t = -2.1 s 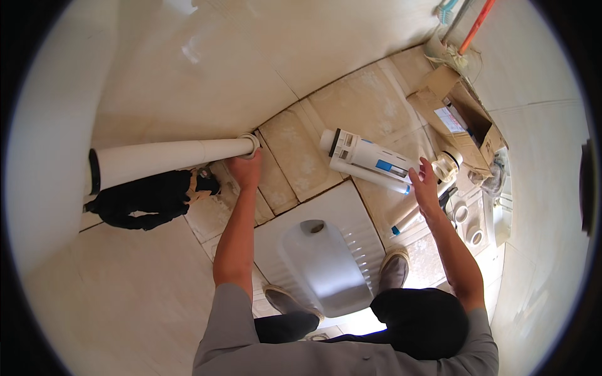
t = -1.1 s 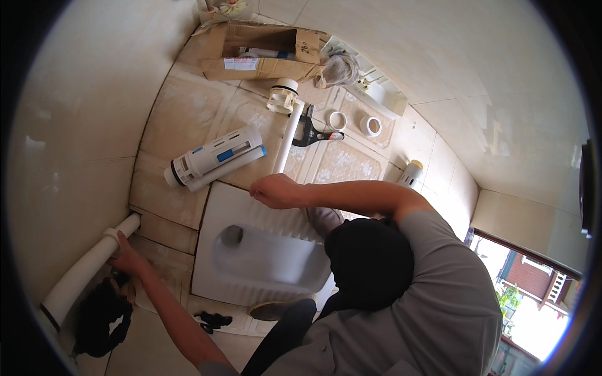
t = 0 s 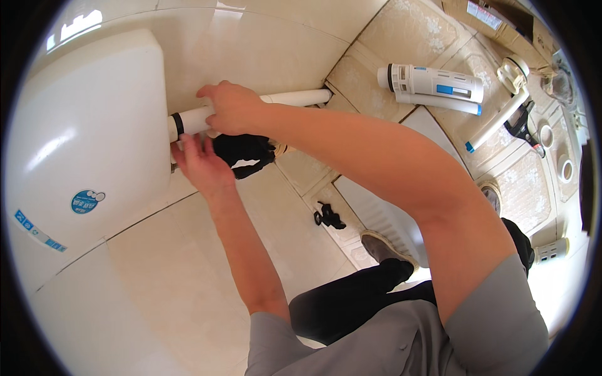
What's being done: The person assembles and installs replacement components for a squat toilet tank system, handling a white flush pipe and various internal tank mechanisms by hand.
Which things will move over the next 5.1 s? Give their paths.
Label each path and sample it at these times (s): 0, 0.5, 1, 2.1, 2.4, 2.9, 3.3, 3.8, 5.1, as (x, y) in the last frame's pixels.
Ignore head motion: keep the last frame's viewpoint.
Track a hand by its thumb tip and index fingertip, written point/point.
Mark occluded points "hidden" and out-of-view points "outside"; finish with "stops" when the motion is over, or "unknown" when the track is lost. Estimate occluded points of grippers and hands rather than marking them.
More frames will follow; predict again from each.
white toilet tank: (89, 150) (86, 155) (83, 151) (71, 157) (66, 164) (68, 166) (70, 159) (68, 150) (77, 155)
white flush pipe: (249, 106) (251, 105) (250, 105) (253, 108) (253, 110) (252, 112) (253, 110) (253, 109) (234, 119)
left hand: (184, 135)/(175, 128) (167, 134)/(164, 126) (166, 141)/(169, 123) (165, 138)/(173, 132) (161, 140)/(164, 129) (166, 140)/(167, 130) (170, 150)/(174, 133) (141, 170)/(161, 138) (143, 176)/(163, 144)
right hand: (212, 120)/(207, 96) (204, 130)/(196, 113) (187, 138)/(179, 116) (200, 137)/(195, 121) (200, 135)/(196, 123) (202, 135)/(199, 125) (203, 137)/(202, 125) (195, 140)/(202, 128) (254, 128)/(234, 102)

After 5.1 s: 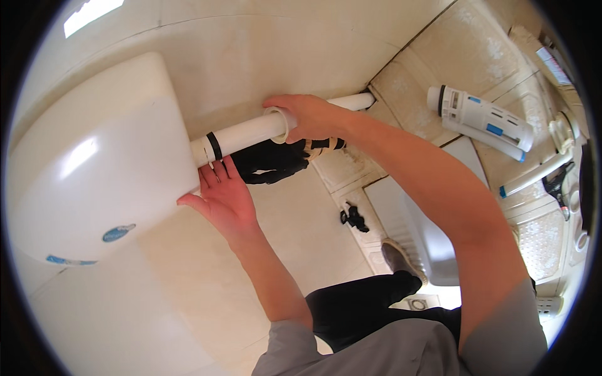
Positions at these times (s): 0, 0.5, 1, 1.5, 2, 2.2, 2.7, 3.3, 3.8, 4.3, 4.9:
white toilet tank: (102, 164) (135, 142) stops
white flush pipe: (268, 126) (282, 115) stops
white pipe flange ring: (284, 125) (304, 101) (312, 96) (302, 102) (311, 101) (317, 96) (317, 97) hidden hidden hidden (357, 99)
cream plastic lock nut: (277, 126) (292, 114) (297, 112) (294, 114) (277, 117) (270, 120) (273, 116) (250, 117) (230, 116) (256, 89) (256, 114)
left hand: (174, 201)/(193, 155) (247, 174)/(250, 154) (295, 133)/(291, 120) (295, 130)/(294, 120) (278, 135)/(275, 128) (272, 136)/(269, 132) (267, 134)/(259, 132) (248, 128)/(253, 118) (233, 130)/(238, 122) (250, 128)/(256, 119) (252, 128)/(255, 122)
right hand: (289, 140)/(268, 108) (307, 130)/(288, 96) (303, 130)/(289, 96) (300, 132)/(290, 93) (306, 131)/(294, 98) (310, 123)/(298, 96) (314, 120)/(299, 97) (301, 122)/(293, 95) (298, 126)/(292, 98) (313, 113)/(307, 83) (372, 116)/(361, 97)

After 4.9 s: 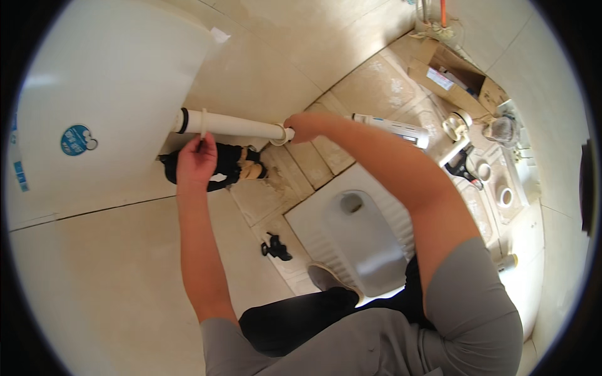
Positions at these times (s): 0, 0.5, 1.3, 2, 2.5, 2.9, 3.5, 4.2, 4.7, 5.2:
white toilet tank: (99, 99) (99, 99) (99, 99) (99, 99) (99, 99) (99, 99) (99, 99) (162, 18) (158, 26) (181, 53)
cream plastic lock nut: (203, 124) (211, 124) (197, 128) (191, 126) (194, 124) (187, 125) hidden hidden hidden (177, 132)
thin white plastic ring: (483, 171) (490, 168) (467, 150) (442, 145) (414, 146) (349, 158) (322, 147) (303, 140) stops
left hand: (197, 136)/(200, 132) (194, 137)/(190, 129) (182, 144)/(183, 136) (180, 139)/(182, 131) (183, 139)/(177, 128) (175, 137)/(173, 129) (171, 134)/(170, 122) (141, 144)/(171, 113) (135, 149)/(167, 114) (125, 158)/(163, 120)
right hand: (295, 139)/(287, 126) (490, 168)/(491, 159) (467, 163)/(467, 136) (461, 151)/(436, 131) (436, 140)/(408, 128) (340, 149)/(337, 153) (319, 127)/(326, 112) (231, 51)/(232, 58) (207, 9)/(188, 31) (165, 24)/(171, 31)

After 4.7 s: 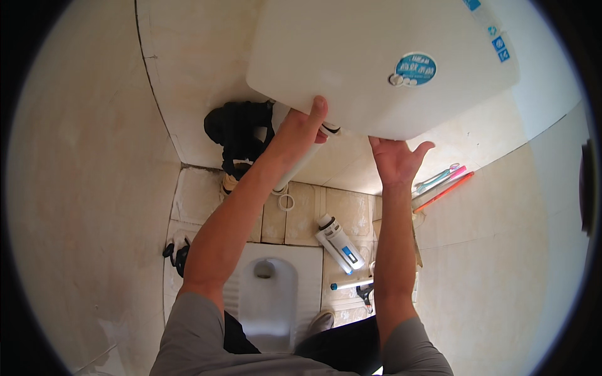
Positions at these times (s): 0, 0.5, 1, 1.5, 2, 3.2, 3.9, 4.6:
white toilet tank: (376, 61) (367, 93) (381, 63) (362, 15) (365, 10) (331, 45) (323, 73) (270, 65)
white flush pipe: (301, 164) (301, 164) (301, 164) (313, 133) (326, 162) stops
cream plastic lock nut: hidden (328, 126) (337, 129) (329, 123) (329, 114) (353, 179) (360, 314) (363, 313)
thick white coupling nut: (384, 325) (384, 325) (384, 325) (384, 325) (384, 325) (384, 325) (384, 325) (374, 315)
left hand: (322, 93)/(328, 104) (319, 85)/(317, 98) (329, 76)/(326, 76) (331, 70)/(327, 76) (330, 69)/(318, 78) (334, 70)/(313, 73) (357, 83)/(321, 75) (289, 59)/(282, 66)
right hand: (423, 130)/(399, 110) (427, 118)/(403, 101) (430, 122)/(409, 98) (315, 131)/(336, 113) (311, 124)/(333, 109) (337, 185)/(347, 157) (354, 324)/(366, 312) (367, 316)/(383, 312)

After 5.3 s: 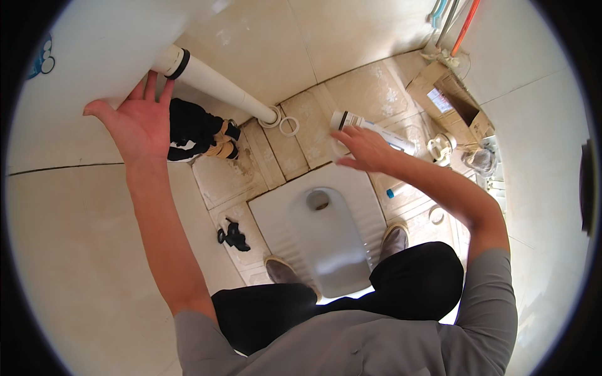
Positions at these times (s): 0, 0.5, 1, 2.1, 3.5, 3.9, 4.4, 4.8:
white toilet tank: (94, 56) (96, 50) (100, 56) hidden (139, 74) (132, 84) (88, 138) (101, 115)
thick white coupling nut: (342, 148) (357, 119) (366, 100) stops
left hand: (79, 105)/(127, 63) (83, 104)/(130, 57) (80, 110)/(123, 62) (89, 104)/(111, 57) (99, 94)/(127, 62) (93, 99)/(114, 64) (83, 135)/(102, 80) (90, 98)/(112, 65)
right hand: (342, 161)/(336, 135) (356, 97)/(364, 78) (168, 73)/(179, 39) (174, 41)/(174, 38) (159, 68)/(164, 54) (154, 68)/(160, 56) (144, 67)/(150, 50) (164, 51)/(178, 27)

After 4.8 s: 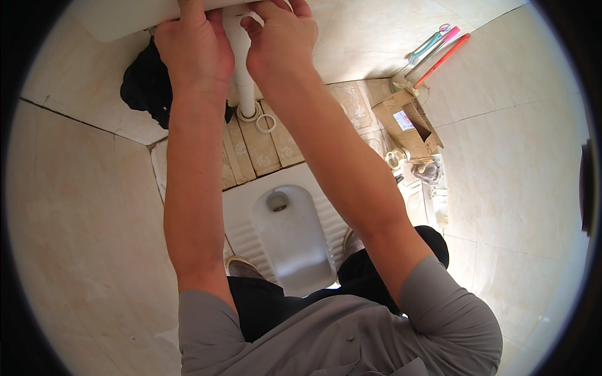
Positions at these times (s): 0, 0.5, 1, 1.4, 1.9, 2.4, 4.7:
white toilet tank: (146, 13) (146, 8) (133, 0) outside outside outside outside
black rubber gasket ring: hidden hidden (262, 54) (371, 136) (410, 213) (415, 204) (415, 204)
blue and white fill valve: hidden hidden hidden hidden (414, 133) (414, 133) (400, 142)
left hand: outside outside outside outside outside (117, 11)/outside (125, 35)/(119, 24)
right hand: outside (258, 1)/(247, 1) (282, 55)/(273, 59) (379, 135)/(373, 141) (417, 212)/(410, 215) (428, 146)/(429, 144) (415, 151)/(418, 152)

